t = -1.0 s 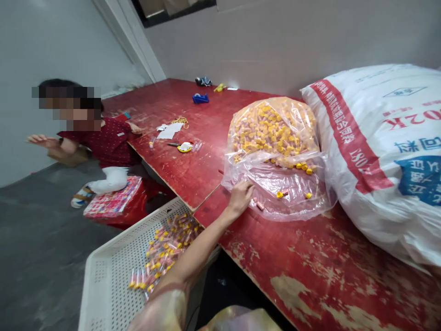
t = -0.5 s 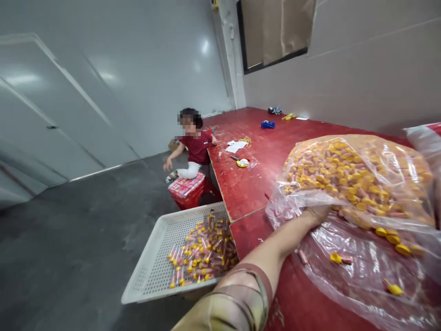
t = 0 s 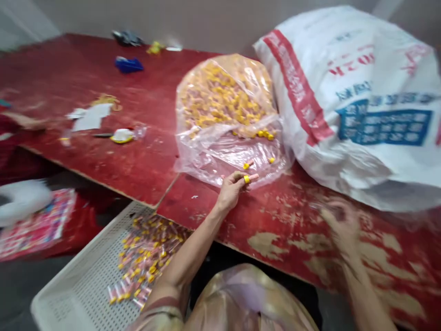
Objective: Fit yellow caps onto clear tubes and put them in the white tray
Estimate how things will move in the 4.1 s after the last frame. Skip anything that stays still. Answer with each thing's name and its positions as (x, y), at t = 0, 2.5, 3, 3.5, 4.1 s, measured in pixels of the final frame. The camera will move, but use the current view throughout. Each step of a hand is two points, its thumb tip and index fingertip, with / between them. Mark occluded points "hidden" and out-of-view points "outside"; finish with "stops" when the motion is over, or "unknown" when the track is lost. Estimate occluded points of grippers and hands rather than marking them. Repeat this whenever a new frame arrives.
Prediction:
left hand: (248, 178)/(246, 178) (229, 141)/(232, 139) (237, 133)/(237, 130) unknown

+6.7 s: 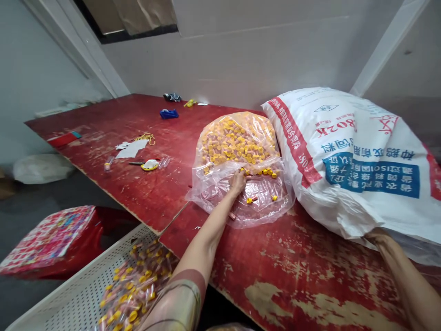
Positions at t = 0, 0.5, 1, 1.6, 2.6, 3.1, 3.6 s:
yellow cap with pink tip: hidden (250, 201) (288, 248) (263, 279) hidden hidden hidden
clear tube: hidden (381, 248) (315, 264) (275, 287) hidden hidden hidden
left hand: (248, 177)/(247, 176) (256, 203)/(255, 201) (290, 255)/(285, 248) (263, 225)/(282, 251) (151, 269)/(150, 270) (244, 175)/(245, 175) (240, 174)/(243, 175)

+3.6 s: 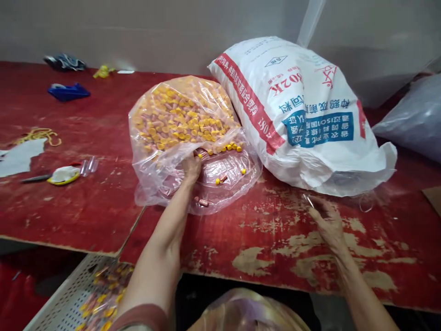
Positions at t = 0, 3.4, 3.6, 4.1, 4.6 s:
yellow cap with pink tip: hidden (188, 180) (220, 206) (241, 229) (252, 240)
clear tube: hidden hidden (271, 211) (277, 214) (262, 237)
left hand: (200, 158)/(203, 158) (189, 181)/(190, 178) (221, 205)/(220, 204) (238, 230)/(237, 226) (252, 241)/(246, 239)
right hand: (308, 208)/(307, 199) (306, 203)/(306, 195) (274, 220)/(272, 210) (271, 223)/(271, 213) (257, 241)/(258, 232)

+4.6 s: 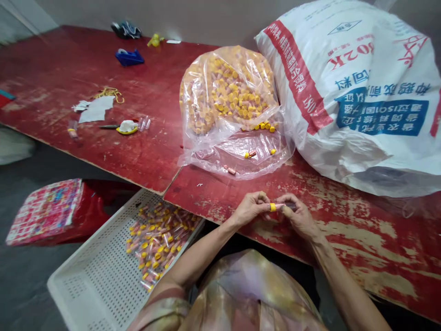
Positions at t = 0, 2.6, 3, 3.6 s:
clear tube: hidden (341, 199) (310, 197) (309, 197)
right hand: (279, 208)/(280, 203) (340, 201)/(341, 195) (309, 205)/(311, 197) (309, 203)/(309, 195)

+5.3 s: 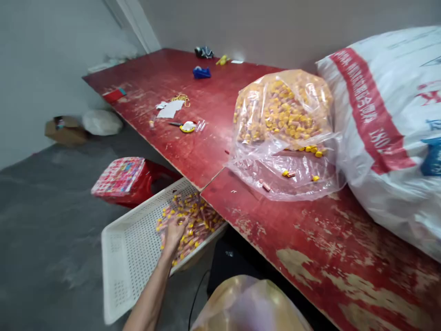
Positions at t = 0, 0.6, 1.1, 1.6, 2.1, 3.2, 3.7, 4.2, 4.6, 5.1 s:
yellow cap with pink tip: hidden hidden (286, 162) (331, 233) (329, 248) hidden hidden hidden hidden hidden
clear tube: hidden hidden outside (375, 248) (342, 258) hidden hidden hidden hidden hidden
yellow cap with pink tip: hidden hidden hidden hidden hidden hidden hidden hidden (309, 218) (294, 243)
clear tube: hidden hidden hidden hidden hidden hidden hidden (373, 234) (329, 227) (310, 249)
left hand: (188, 215)/(188, 218) (290, 149)/(292, 151) (289, 162)/(288, 161) (332, 232)/(323, 227) (334, 245)/(322, 237) unknown

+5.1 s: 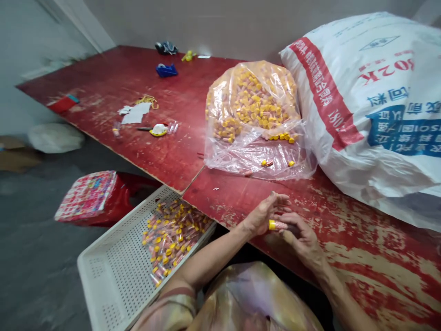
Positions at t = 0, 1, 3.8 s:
left hand: (276, 194)/(289, 201) (187, 209)/(190, 210) (269, 180)/(265, 177)
right hand: (281, 232)/(279, 223) (267, 181)/(267, 172) (383, 187)/(384, 189)

